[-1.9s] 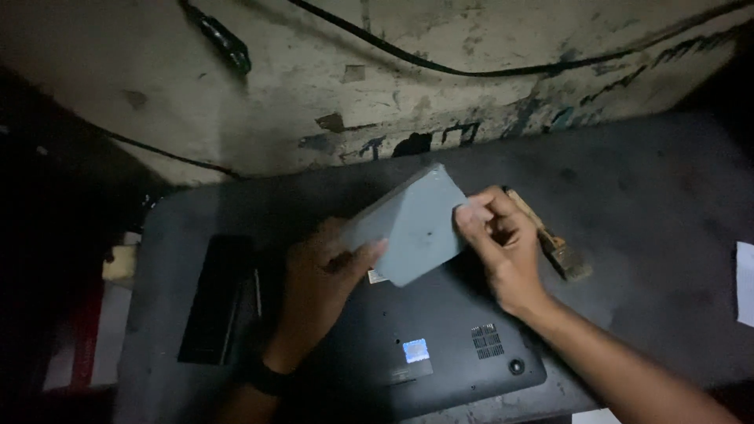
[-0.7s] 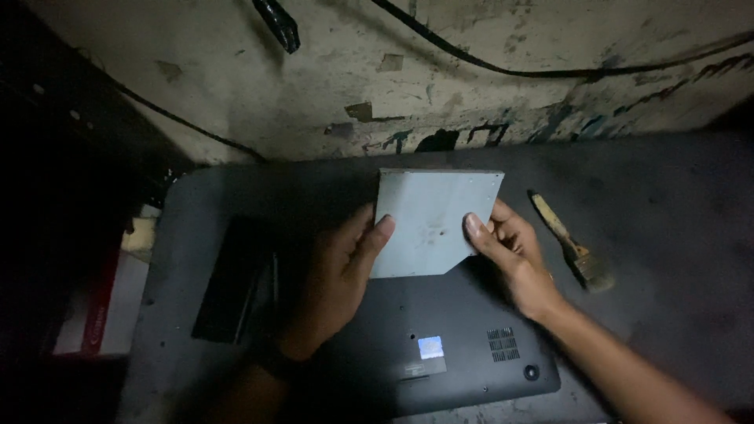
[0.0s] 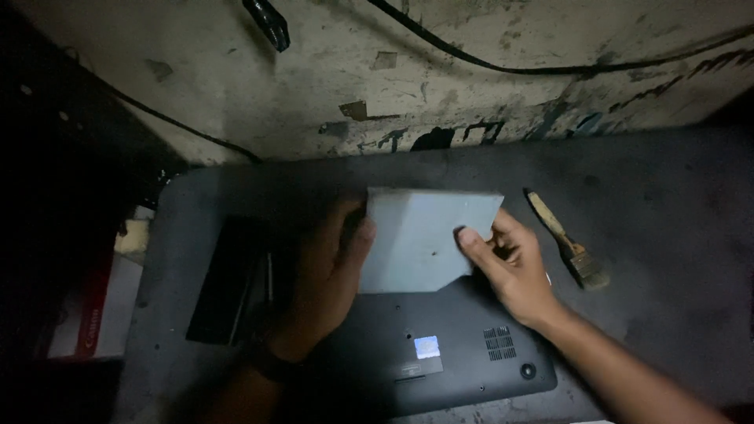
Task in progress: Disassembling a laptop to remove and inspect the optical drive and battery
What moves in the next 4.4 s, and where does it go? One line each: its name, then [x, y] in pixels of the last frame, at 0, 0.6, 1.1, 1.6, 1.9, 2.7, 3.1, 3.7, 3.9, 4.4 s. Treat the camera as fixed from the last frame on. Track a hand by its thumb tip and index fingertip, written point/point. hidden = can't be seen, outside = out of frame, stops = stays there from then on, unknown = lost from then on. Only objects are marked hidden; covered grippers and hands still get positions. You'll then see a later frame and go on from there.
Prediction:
silver optical drive: [424, 239] [461, 260] [462, 267] [449, 249] [440, 250] [420, 237] [420, 238] [416, 253] [418, 301] [405, 331]
left hand: [371, 215]/[386, 222] [407, 280]/[406, 249] [388, 272]/[409, 253] [403, 259]/[399, 237] [396, 251]/[400, 234] [398, 209]/[402, 220] [396, 211]/[404, 217] [391, 223]/[391, 230] [398, 253]/[388, 244] [387, 293]/[367, 289]
right hand: [462, 225]/[454, 230] [487, 260]/[482, 245] [478, 269]/[484, 258] [482, 258]/[489, 247] [479, 247]/[474, 250] [482, 219]/[455, 218] [478, 210]/[451, 208] [467, 230]/[451, 237] [600, 171]/[532, 191] [569, 150]/[533, 174]

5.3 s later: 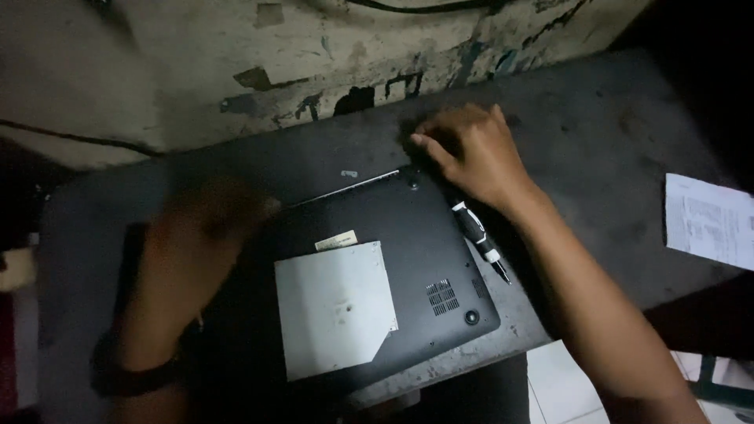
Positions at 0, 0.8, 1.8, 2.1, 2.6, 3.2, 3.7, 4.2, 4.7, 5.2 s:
black and white screwdriver: [478, 239] [478, 239] [329, 243] [258, 201] [109, 291] [95, 282] [180, 222] [300, 213] [324, 216] [333, 229]
black screwdriver bit case: [133, 259] [133, 259] [133, 259] [133, 259] [133, 259] [59, 342] [190, 273] [348, 232] [357, 226] [363, 245]
left hand: [263, 218]/[261, 206] [206, 200]/[183, 172] [336, 250]/[338, 233] [238, 213]/[264, 225] [164, 301]/[122, 300] [160, 298]/[123, 290] [242, 272]/[217, 189] [335, 257]/[305, 249] [346, 258]/[337, 219] [342, 283]/[342, 242]
right hand: [419, 143]/[419, 136] [514, 263]/[545, 252] [376, 231]/[383, 238] [429, 180]/[431, 180] [419, 188]/[402, 180] [422, 183]/[422, 168] [443, 184]/[423, 166] [422, 203]/[427, 163] [421, 195]/[423, 162] [443, 187]/[442, 192]

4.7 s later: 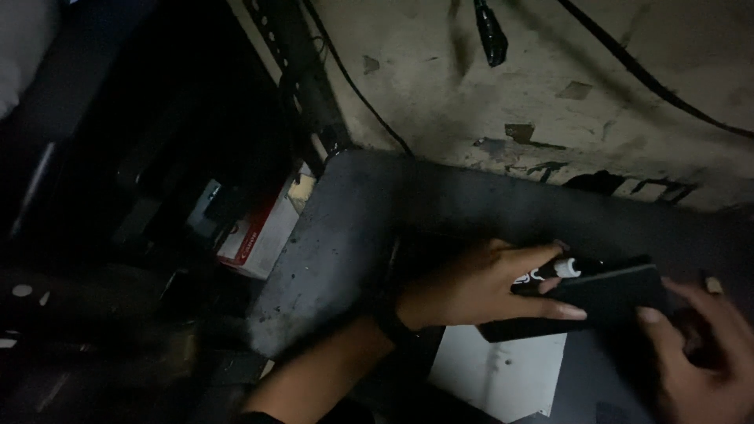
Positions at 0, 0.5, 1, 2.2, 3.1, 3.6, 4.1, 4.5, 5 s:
black and white screwdriver: [547, 273] [550, 289] [546, 294] [515, 297] [509, 274] [517, 298] [523, 296] [516, 288] [512, 281]
black screwdriver bit case: [583, 300] [565, 319] [559, 345] [597, 341] [601, 317] [605, 342] [601, 336] [612, 331] [598, 319]
left hand: [566, 322]/[565, 283] [545, 340]/[555, 305] [543, 345]/[537, 324] [573, 346]/[604, 301] [572, 317]/[591, 272] [575, 343]/[596, 301] [527, 335]/[581, 327] [565, 316]/[548, 332] [560, 309]/[541, 320]
right hand: [643, 309]/[666, 279] [672, 316]/[664, 319] [698, 314]/[676, 307] [691, 295]/[678, 333] [660, 326]/[665, 315] [714, 299]/[695, 297] [746, 292]/[727, 297] [736, 289]/[732, 283] [621, 325]/[614, 306]

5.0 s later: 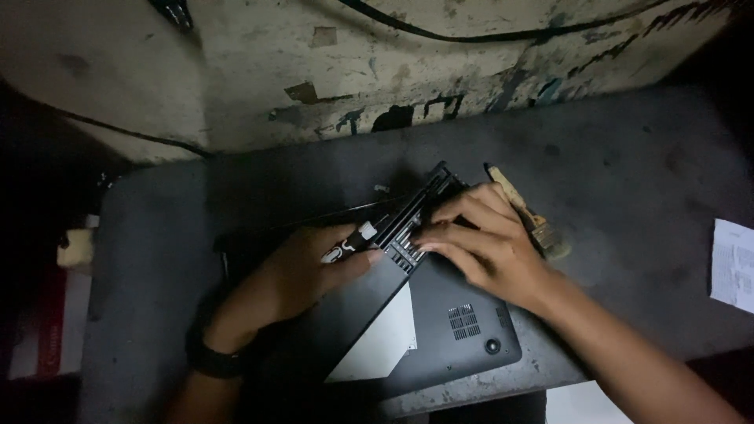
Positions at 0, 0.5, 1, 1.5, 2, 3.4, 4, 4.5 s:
black and white screwdriver: [352, 241] [349, 239] [348, 236] [350, 225] [276, 179] [240, 175] [249, 180] [286, 195]
black screwdriver bit case: [368, 277] [372, 269] [373, 268] [358, 300] [446, 240] [570, 175] stops
left hand: [378, 258]/[372, 274] [378, 255]/[375, 271] [378, 249]/[392, 236] [386, 231]/[366, 182] [297, 185]/[302, 172] [260, 167]/[251, 132] [278, 185]/[263, 163] [311, 201]/[309, 184]
right hand: [424, 250]/[415, 235] [423, 247]/[431, 223] [459, 196]/[453, 173] [418, 278]/[392, 235] [473, 191]/[450, 160] [611, 152]/[625, 135] [442, 182]/[445, 163] [419, 160]/[397, 150]

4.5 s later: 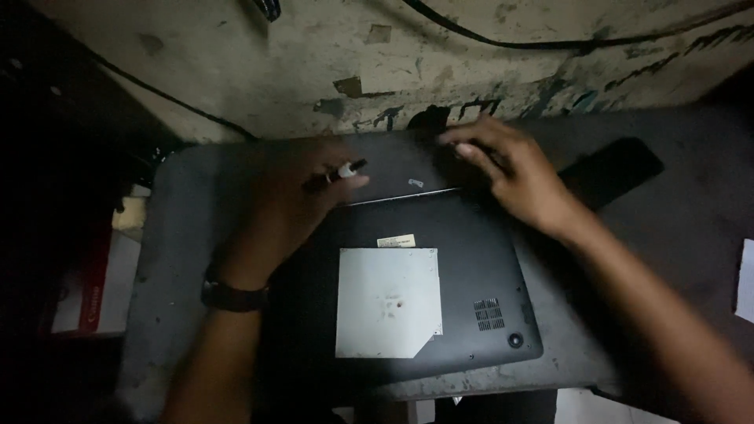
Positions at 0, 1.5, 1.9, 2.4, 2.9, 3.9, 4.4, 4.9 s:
black and white screwdriver: [337, 175] [428, 169] [489, 120] [481, 126] stops
left hand: [361, 182]/[357, 168] [386, 208]/[392, 151] [318, 168]/[322, 165] [336, 179]/[336, 175] [331, 182]/[331, 182] [327, 181]/[325, 172] [324, 173]/[323, 173] [322, 164]/[329, 161]
right hand: [463, 153]/[442, 142] [441, 163]/[422, 184] [494, 107]/[482, 139] [473, 123]/[468, 127] stops

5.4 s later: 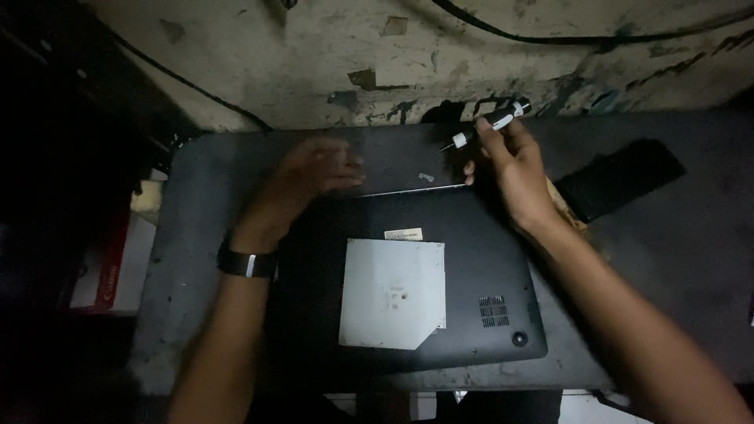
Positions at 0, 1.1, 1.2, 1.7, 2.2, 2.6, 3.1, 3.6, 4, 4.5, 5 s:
black and white screwdriver: [490, 125] [422, 140] [403, 132] [413, 136] [447, 146] [483, 107] [467, 99] [425, 100] [446, 168] [421, 207] [422, 290]
black laptop: [403, 283] [403, 283] [403, 283] [405, 285] [418, 297] [421, 302] stops
left hand: [340, 153]/[347, 142] [328, 174]/[328, 164] [329, 176]/[328, 166] [333, 203]/[331, 196] [333, 225]/[329, 215] [309, 179]/[307, 185] [311, 187]/[307, 194] [309, 196]/[310, 205] [295, 160]/[294, 170] [259, 205]/[264, 176] [308, 358]/[271, 310]
right hand: [484, 123]/[478, 120] [407, 147]/[416, 132] [391, 139]/[398, 131] [399, 138]/[409, 129] [424, 146]/[439, 133] [473, 109]/[486, 97] [457, 103]/[470, 86] [411, 106]/[415, 107] [441, 188]/[430, 161] [410, 213]/[424, 192] [405, 333]/[406, 252]

